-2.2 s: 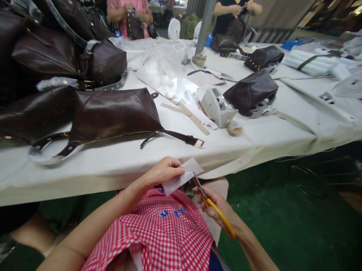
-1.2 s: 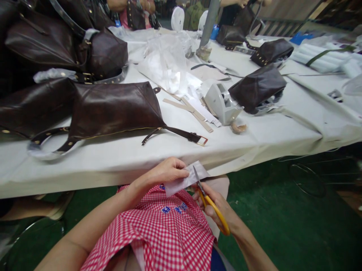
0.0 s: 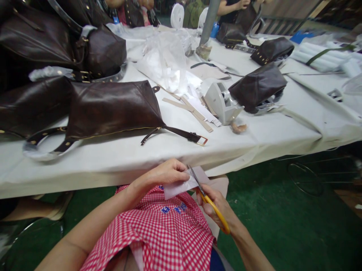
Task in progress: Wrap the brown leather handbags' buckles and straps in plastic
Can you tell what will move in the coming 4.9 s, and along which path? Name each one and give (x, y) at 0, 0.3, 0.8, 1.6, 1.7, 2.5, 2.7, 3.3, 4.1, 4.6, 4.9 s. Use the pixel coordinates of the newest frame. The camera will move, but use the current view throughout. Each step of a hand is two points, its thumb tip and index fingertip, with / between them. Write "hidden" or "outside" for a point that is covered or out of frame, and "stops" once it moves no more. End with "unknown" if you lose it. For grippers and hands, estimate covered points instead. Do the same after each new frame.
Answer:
yellow-handled scissors: (209, 200) (208, 202) (207, 202) (269, 127) (258, 129) stops
small clear plastic sleeve: (185, 183) (178, 185) (179, 187) (153, 168) (148, 167) (186, 122) (172, 132) (169, 155) (152, 143) (146, 156) (143, 155)
brown leather handbag: (115, 108) (115, 108) (115, 108) (115, 108) (115, 108) (115, 108) (115, 108) (115, 108) (118, 112) (118, 111) (122, 111)
left hand: (189, 180)/(182, 181) (188, 181)/(178, 182) (188, 182)/(179, 184) (160, 161)/(155, 164) (155, 155)/(147, 159) (153, 147)/(154, 153) (146, 141)/(148, 137) (168, 141)/(168, 143) (150, 145)/(152, 148) (146, 148)/(148, 150) (141, 153)/(136, 157)
right hand: (200, 206)/(196, 199) (204, 206)/(192, 194) (198, 207)/(196, 200) (262, 125)/(266, 126) (254, 125)/(255, 127) (188, 120)/(196, 122) (178, 122)/(185, 123) (168, 139)/(175, 141) (153, 132)/(158, 133) (150, 134)/(153, 135) (155, 136)/(156, 136)

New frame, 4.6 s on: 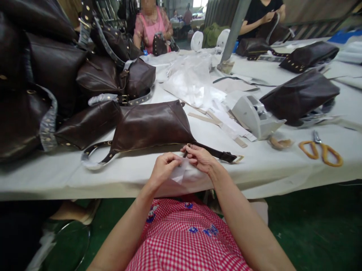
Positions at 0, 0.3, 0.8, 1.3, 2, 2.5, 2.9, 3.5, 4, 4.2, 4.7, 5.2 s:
small clear plastic sleeve: (180, 170) (178, 169) (181, 172) (181, 167) (180, 168) (180, 169) (178, 172) (178, 178) (182, 178) (183, 178) (183, 182) (181, 174)
left hand: (181, 162)/(182, 164) (177, 166)/(171, 170) (182, 169)/(172, 172) (183, 162)/(172, 165) (181, 161)/(175, 165) (181, 163)/(180, 167) (182, 170)/(178, 174) (184, 169)/(179, 175) (187, 167)/(181, 176) (189, 168)/(184, 177) (191, 168)/(188, 178) (186, 165)/(184, 168)
right hand: (184, 148)/(186, 149) (188, 150)/(188, 150) (192, 151)/(193, 153) (186, 158)/(186, 159) (185, 160)/(184, 161) (184, 158)/(185, 161) (190, 151)/(188, 152) (189, 152)/(185, 153) (190, 156)/(187, 154) stops

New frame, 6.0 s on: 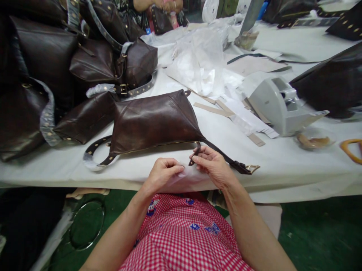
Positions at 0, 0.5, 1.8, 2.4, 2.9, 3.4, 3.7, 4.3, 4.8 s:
small clear plastic sleeve: (181, 175) (182, 177) (186, 170) (186, 169) (187, 172) (183, 174) (180, 173) (193, 153) (187, 160)
left hand: (184, 169)/(182, 173) (186, 169)/(183, 174) (187, 165)/(186, 171) (189, 164)/(191, 168) (193, 164)/(194, 168) (193, 162)/(191, 167) (192, 161)/(191, 163) (194, 145)/(192, 154) (195, 159)/(191, 161)
right hand: (192, 157)/(195, 153) (194, 157)/(198, 153) (194, 155)/(200, 150) (194, 157)/(199, 152) (194, 158)/(198, 153) (207, 150)/(204, 146) (206, 145)/(191, 141) (205, 149)/(198, 148) (204, 158)/(199, 159)

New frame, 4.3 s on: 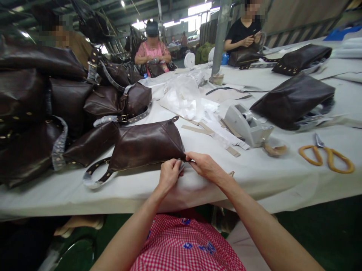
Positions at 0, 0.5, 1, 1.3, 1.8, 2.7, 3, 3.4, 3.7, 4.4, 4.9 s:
small clear plastic sleeve: (182, 168) (177, 174) (173, 174) (176, 172) (176, 170) (180, 171) (180, 170) (179, 171) (178, 179) (181, 173) (186, 168)
left hand: (182, 160)/(181, 168) (183, 172)/(181, 175) (178, 176)/(177, 177) (182, 176)/(179, 177) (179, 171)/(182, 176) (183, 169)/(180, 174) (181, 173)/(181, 176) (181, 174)/(182, 178) (181, 171)/(184, 179) (182, 172)/(182, 175) (180, 171)/(184, 172)
right hand: (191, 163)/(185, 162) (190, 171)/(186, 172) (176, 171)/(172, 168) (181, 165)/(179, 169) (181, 169)/(175, 166) (190, 166)/(185, 173) (187, 164)/(180, 166) (181, 168)/(182, 170) (180, 172)/(183, 173) (185, 169)/(180, 168) (197, 175)/(184, 165)

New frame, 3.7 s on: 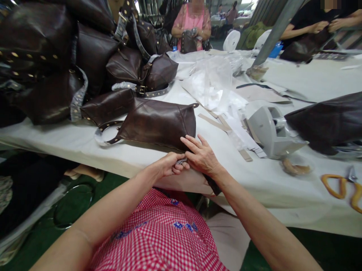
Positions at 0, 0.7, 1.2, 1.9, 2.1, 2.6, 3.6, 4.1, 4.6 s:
small clear plastic sleeve: (182, 161) (186, 157) (192, 154) (184, 153) (184, 153) (182, 153) (184, 158) stops
brown leather handbag: (158, 124) (158, 124) (158, 121) (151, 124) (152, 124) (148, 123) (156, 123) stops
right hand: (185, 156)/(187, 158) (191, 155)/(186, 152) (201, 164)/(191, 151) (322, 136)/(312, 141) (293, 126)/(294, 133) (304, 153)/(304, 157) (186, 156)/(185, 166) (187, 157)/(184, 162) (184, 156)/(182, 165)

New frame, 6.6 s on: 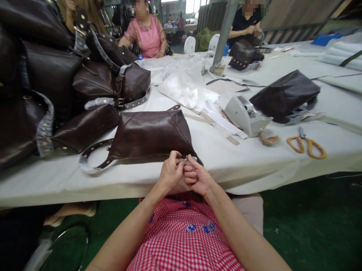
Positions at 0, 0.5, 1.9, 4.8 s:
small clear plastic sleeve: (182, 161) (182, 172) (181, 153) hidden
brown leather handbag: (152, 135) (152, 135) (151, 127) (167, 116)
left hand: (182, 162)/(182, 158) (182, 168)/(181, 169) (163, 146)/(163, 151) (253, 99)/(243, 110)
right hand: (186, 156)/(185, 163) (185, 159)/(187, 166) (193, 137)/(197, 146) (202, 134)/(196, 130)

